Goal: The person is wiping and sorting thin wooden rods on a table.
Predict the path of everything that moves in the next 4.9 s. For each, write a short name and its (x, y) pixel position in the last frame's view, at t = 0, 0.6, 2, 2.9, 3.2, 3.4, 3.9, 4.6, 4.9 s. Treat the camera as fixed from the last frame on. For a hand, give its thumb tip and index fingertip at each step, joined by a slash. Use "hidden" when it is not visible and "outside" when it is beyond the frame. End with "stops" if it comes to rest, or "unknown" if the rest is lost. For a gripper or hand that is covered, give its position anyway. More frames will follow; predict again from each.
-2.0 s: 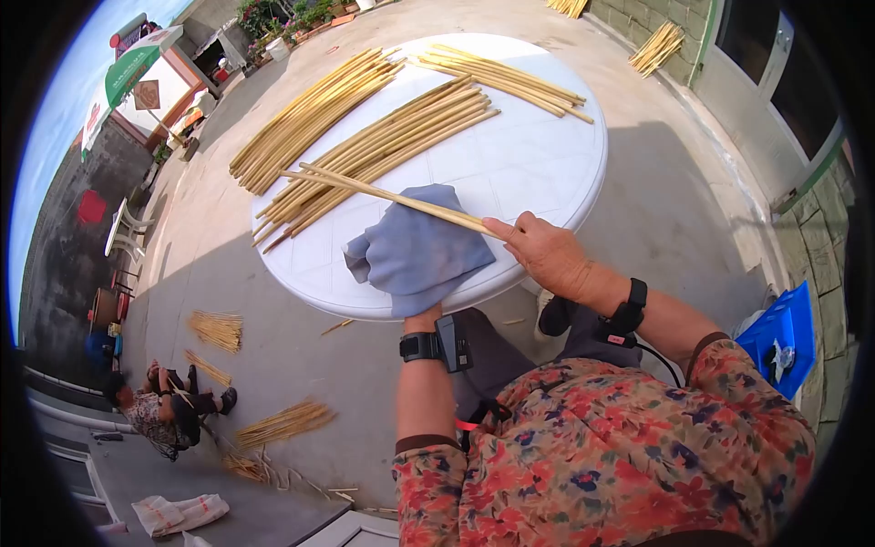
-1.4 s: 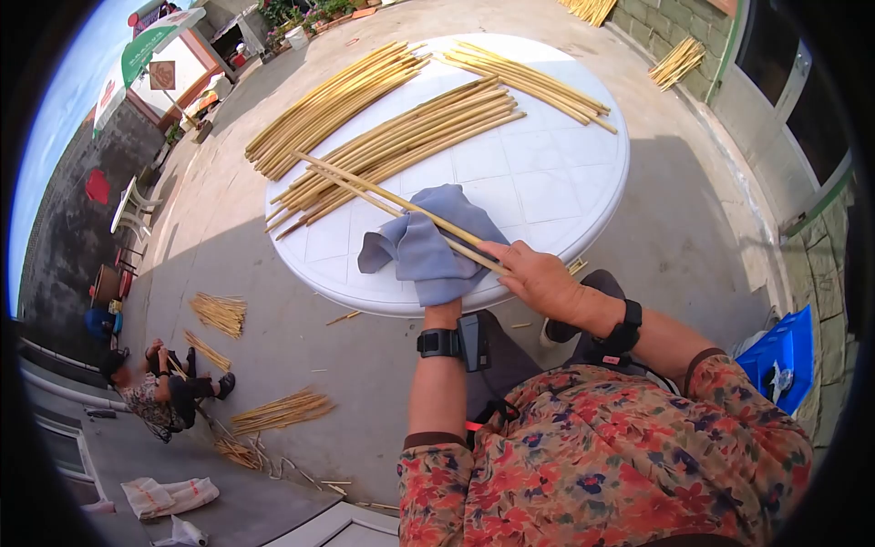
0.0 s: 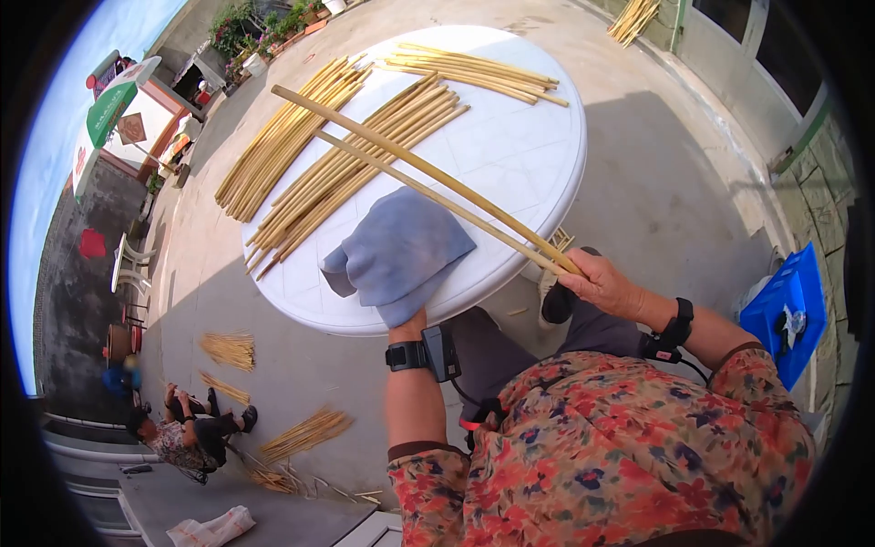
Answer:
blue-gray cloth: (399, 253) (401, 258) (345, 313) (421, 247) (415, 249) (416, 251) (410, 246) (368, 251) (413, 242)
pair of thin wooden rods: (435, 185) (385, 208) (537, 54) (425, 222) (416, 215) (420, 210) (396, 214) (551, 229) (443, 207)
left hand: (412, 253)/(384, 238) (421, 242)/(417, 227) (360, 308)/(353, 286) (428, 237)/(429, 227) (432, 233)/(434, 225) (426, 236)/(428, 228) (415, 207)/(426, 203) (369, 234)/(380, 229) (408, 235)/(419, 229)
right hand: (577, 281)/(577, 277) (500, 301)/(497, 286) (664, 129)/(657, 114) (464, 243)/(455, 260) (465, 244)/(459, 255) (473, 241)/(467, 246) (472, 259)/(477, 253) (631, 285)/(628, 290) (530, 247)/(529, 270)

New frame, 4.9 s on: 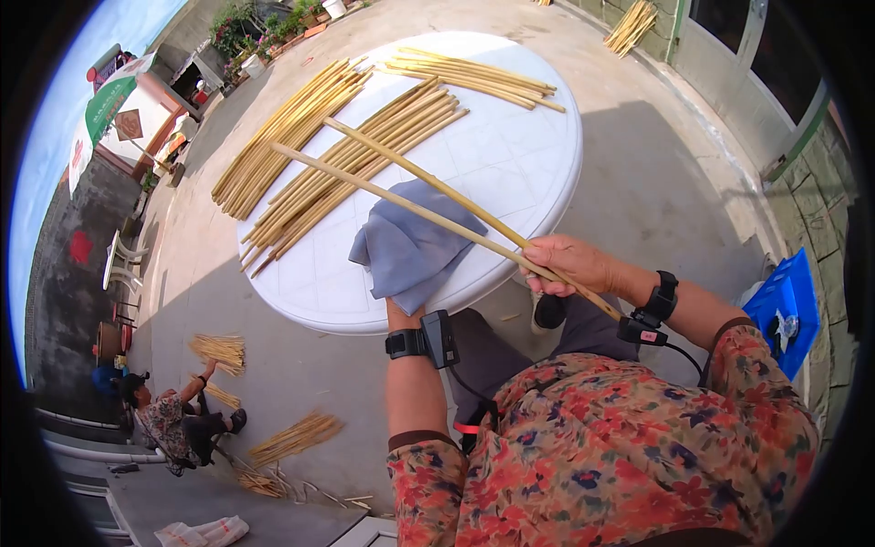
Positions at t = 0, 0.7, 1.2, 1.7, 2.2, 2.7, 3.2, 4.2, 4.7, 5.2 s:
blue-gray cloth: (413, 243) (402, 250) hidden hidden hidden (393, 247) (388, 256) (381, 262) (350, 282) (367, 296)
pair of thin wooden rods: (444, 208) (404, 242) (396, 245) (495, 268) (497, 233) (484, 167) (399, 259) (495, 288) (587, 152) (482, 55)
left hand: (408, 236)/(419, 231) (396, 251)/(407, 239) unknown
right hand: (529, 248)/(528, 271) (449, 282)/(456, 286) (487, 286)/(489, 281) (603, 321)/(595, 304) (614, 293)/(609, 293) (585, 248)/(575, 269) (445, 277)/(450, 297) (586, 318)/(590, 314) (660, 242)/(661, 240) (535, 80)/(531, 73)

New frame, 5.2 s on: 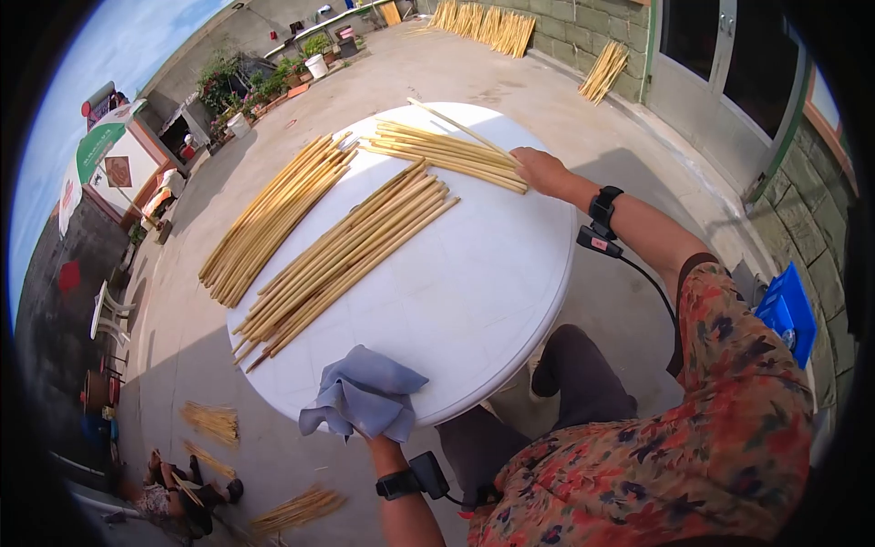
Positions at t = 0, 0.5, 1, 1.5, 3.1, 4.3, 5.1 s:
blue-gray cloth: (364, 394) (375, 402) (373, 396) (375, 397) (378, 391) (398, 376) (394, 372)
pair of thin wooden rods: (465, 141) (444, 140) (440, 143) hidden hidden hidden hidden
pair of thin wooden rods, one dark-tipped: (344, 280) (344, 280) (344, 280) (344, 280) (337, 292) (351, 348) (399, 366)
left hand: (373, 385)/(359, 373) (375, 397)/(363, 386) (373, 396)/(363, 385) (371, 393)/(361, 381) (379, 386)/(364, 376) (392, 372)/(403, 352) (384, 358)/(401, 349)
right hand: (519, 165)/(514, 156) (501, 159)/(485, 150) (498, 157)/(482, 152) (460, 194)/(445, 196) (407, 238)/(397, 235) (460, 381)/(452, 359) (505, 384)/(488, 395)

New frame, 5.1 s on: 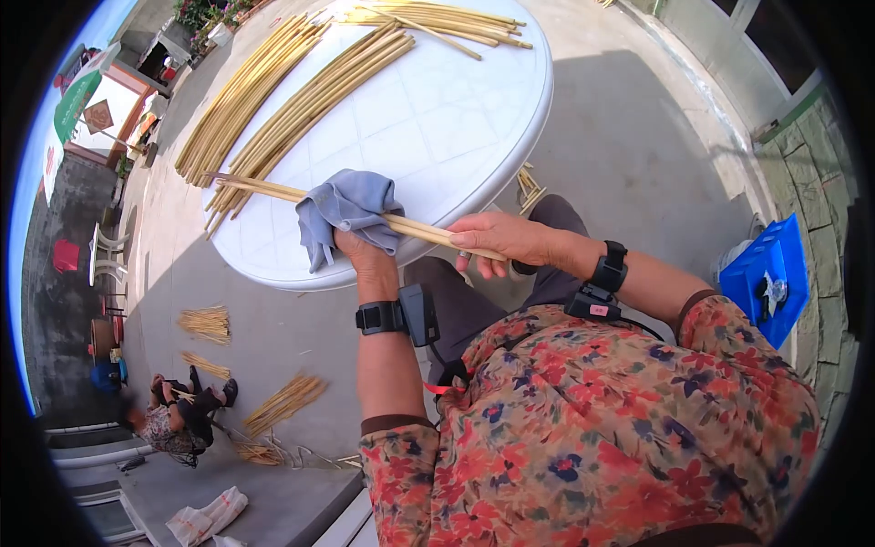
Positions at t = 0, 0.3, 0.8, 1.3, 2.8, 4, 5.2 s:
blue-gray cloth: (347, 212) (350, 211) (313, 222) (307, 226) (344, 229) (343, 224) (324, 217)
pair of thin wooden rods, one dark-tipped: (358, 212) (337, 204) (417, 234) (529, 187) (287, 213) (279, 202) (485, 137)
left hand: (337, 196)/(356, 188) (338, 193)/(355, 182) (299, 205)/(312, 198) (287, 222)/(299, 199) (377, 221)/(361, 204) (321, 211)/(333, 201) (352, 201)/(341, 193)
right hand: (462, 220)/(447, 237) (440, 247)/(445, 236) (566, 276)/(561, 256) (657, 280)/(655, 268) (385, 231)/(394, 239) (389, 235)/(397, 228) (624, 257)/(623, 266)

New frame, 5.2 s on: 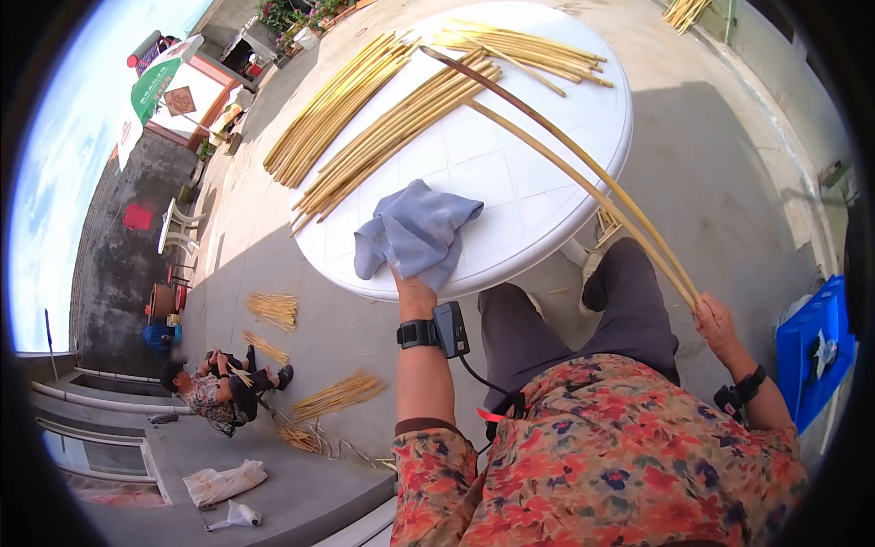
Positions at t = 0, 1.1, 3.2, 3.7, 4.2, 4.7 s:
blue-gray cloth: (416, 232) (439, 229) (428, 232) (421, 229) (416, 234) (413, 230)
pair of thin wooden rods, one dark-tipped: (585, 171) (404, 203) (383, 210) (384, 217) (486, 250) (586, 263)
left hand: (446, 220)/(436, 210) (432, 221)/(439, 215) (418, 214)/(435, 192) (411, 218)/(425, 205) (409, 217)/(423, 201) (388, 216)/(405, 191)
right hand: (703, 314)/(701, 322) (498, 253)/(495, 282) (498, 239)/(501, 240) (487, 251)/(492, 245) (643, 296)/(638, 295) (714, 334)/(715, 342)

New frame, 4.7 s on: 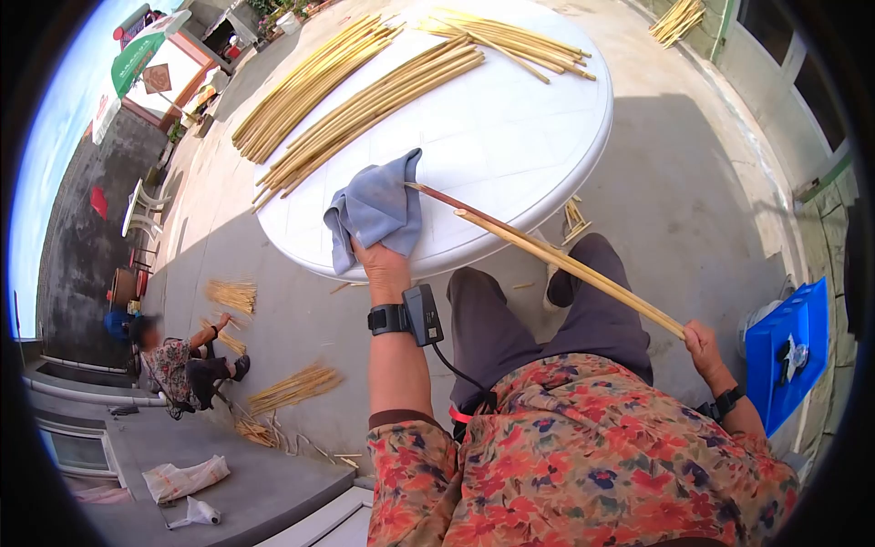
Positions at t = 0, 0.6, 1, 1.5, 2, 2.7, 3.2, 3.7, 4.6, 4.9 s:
blue-gray cloth: (375, 211) (432, 206) (431, 217) (466, 242) (391, 253) (422, 203) (417, 207) (403, 208) (391, 198) (418, 192)
pair of thin wooden rods, one dark-tipped: (552, 256) (407, 163) (447, 154) (564, 217) (580, 204) (452, 119) (400, 177) (436, 211) (608, 143) (495, 117)
left hand: (349, 195)/(369, 169) (413, 192)/(429, 179) (468, 213)/(464, 193) (496, 251)/(505, 229) (422, 253)/(421, 236) (392, 202)/(415, 183) (392, 190)/(415, 177) (371, 193)/(388, 180) (365, 183)/(385, 159) (383, 192)/(405, 172)
right hand: (686, 328)/(687, 336) (523, 251)/(518, 258) (532, 256)/(526, 243) (624, 195)/(614, 184) (690, 178)/(684, 159) (543, 207)/(530, 206) (482, 237)/(486, 243) (551, 274)/(544, 259) (682, 261)/(674, 242) (626, 210)/(610, 186)

